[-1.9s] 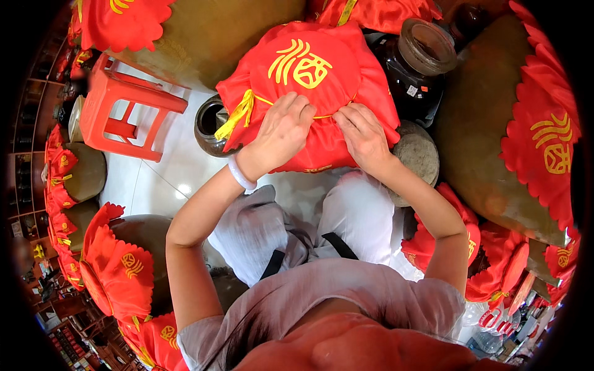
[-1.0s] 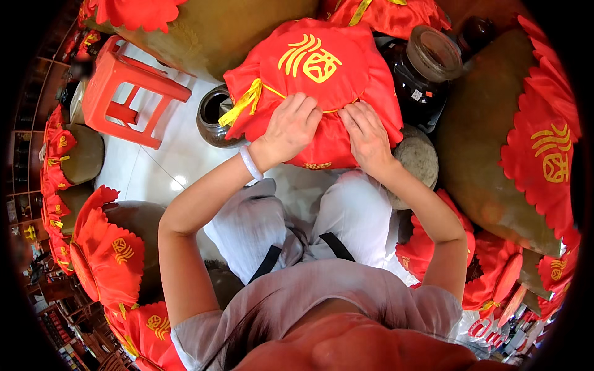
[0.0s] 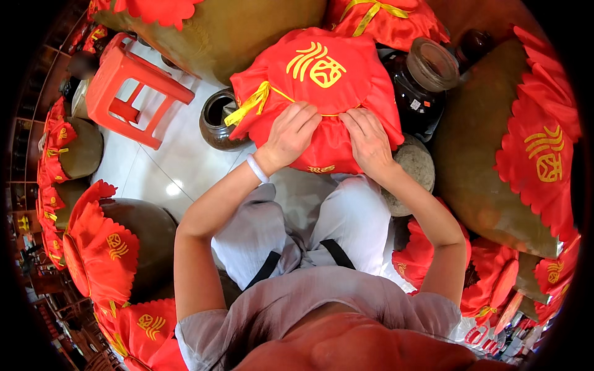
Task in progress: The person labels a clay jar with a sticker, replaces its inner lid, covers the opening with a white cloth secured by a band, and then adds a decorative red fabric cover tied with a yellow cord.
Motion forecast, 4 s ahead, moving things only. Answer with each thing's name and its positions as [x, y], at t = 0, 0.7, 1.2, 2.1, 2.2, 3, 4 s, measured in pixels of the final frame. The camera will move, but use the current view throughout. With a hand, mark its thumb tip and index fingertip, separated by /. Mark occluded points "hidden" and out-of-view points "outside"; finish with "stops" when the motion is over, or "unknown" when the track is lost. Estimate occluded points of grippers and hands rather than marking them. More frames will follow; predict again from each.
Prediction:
left hand: [311, 126]/[317, 116] [314, 124]/[321, 114] [295, 112]/[296, 100] [293, 114]/[291, 108] [293, 113]/[291, 108] [284, 124]/[293, 110] [302, 145]/[314, 123]
right hand: [353, 135]/[345, 116] [340, 142]/[330, 125] [320, 117]/[321, 110] [318, 118]/[321, 114] [318, 118]/[321, 114] [338, 128]/[334, 117] [333, 147]/[330, 126]

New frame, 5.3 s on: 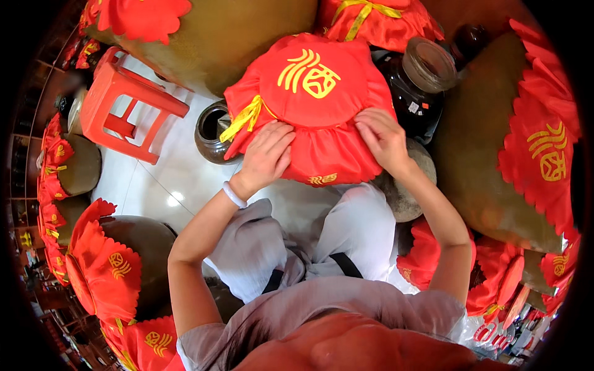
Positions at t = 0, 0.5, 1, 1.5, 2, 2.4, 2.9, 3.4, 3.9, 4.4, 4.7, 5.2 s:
yellow ribbon cord: [257, 102] [268, 112] [265, 106] [280, 131] [272, 122] [275, 126] [274, 122] [274, 122] [279, 125] [279, 127] [277, 129] [276, 131]
left hand: [285, 147]/[289, 131] [261, 101]/[259, 89] [261, 106]/[256, 107] [283, 138]/[275, 141] [273, 126]/[265, 127] [265, 132]/[259, 131] [233, 105]/[232, 108] [245, 112]/[238, 102] [277, 125]/[272, 123] [276, 132]/[273, 131] [277, 132]/[272, 134] [274, 135]/[269, 136]
right hand: [362, 127]/[363, 119] [369, 111]/[374, 93] [331, 105]/[333, 83] [330, 107]/[334, 81] [338, 174]/[343, 153] [348, 159]/[352, 156] [325, 170]/[318, 156] [340, 171]/[338, 161] [385, 93]/[385, 89] [377, 152]/[380, 142] [372, 155]/[383, 140] [366, 157]/[371, 153]

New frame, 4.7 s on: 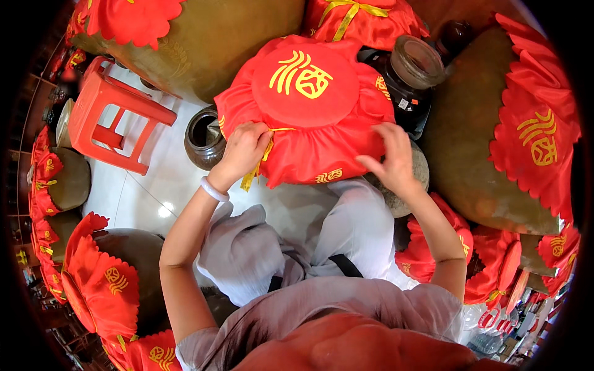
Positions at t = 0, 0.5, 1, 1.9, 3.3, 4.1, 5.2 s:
red fabric cover with yellow character: [304, 105] [304, 108] [302, 107] [299, 106] [296, 113] [305, 109] [304, 115]
left hand: [270, 134]/[266, 137] [268, 138]/[263, 139] [274, 133]/[270, 136] [278, 140]/[271, 136] [239, 83]/[238, 75] [260, 59]/[260, 57] [251, 77]/[236, 87]
right hand: [366, 153]/[377, 137] [361, 155]/[365, 151] [383, 93]/[388, 91] [332, 160]/[334, 147] [340, 84]/[333, 78] [307, 39]/[303, 43] [293, 44]/[299, 49]

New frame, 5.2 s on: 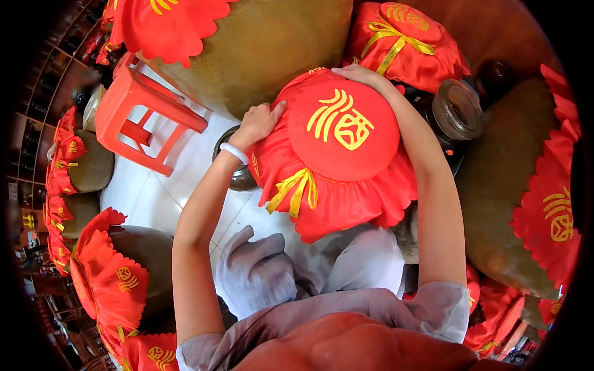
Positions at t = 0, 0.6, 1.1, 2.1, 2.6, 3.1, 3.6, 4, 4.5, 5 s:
left hand: [284, 105]/[268, 112] [285, 103]/[275, 97] [274, 99]/[273, 96] [260, 115]/[257, 117] [290, 101]/[284, 94] [296, 92]/[288, 90] [290, 100]/[277, 100] [290, 100]/[275, 99] [287, 96]/[277, 93] [281, 101]/[268, 105]
right hand: [331, 72]/[335, 77] [340, 68]/[337, 65] [336, 71]/[335, 69] [333, 62]/[333, 68] [343, 64]/[348, 67] [326, 72]/[332, 77] [336, 66]/[338, 65] [306, 92]/[315, 90] [308, 86]/[321, 91] [312, 82]/[321, 88]

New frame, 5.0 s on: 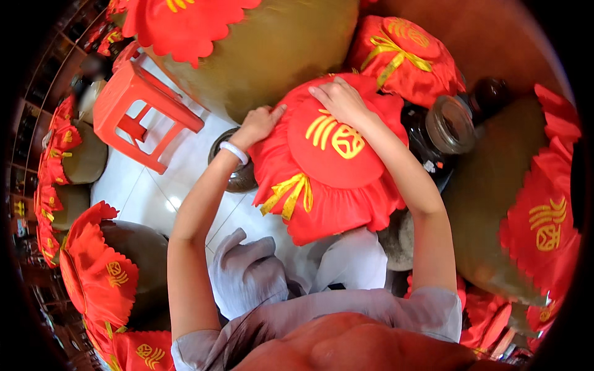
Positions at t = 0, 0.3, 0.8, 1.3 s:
left hand: [282, 106]/[269, 109] [276, 110]/[273, 99] [261, 143]/[252, 127] [294, 178]/[285, 167]
right hand: [315, 91]/[322, 96] [381, 73]/[364, 77] [399, 122]/[400, 114] [400, 135]/[405, 130]

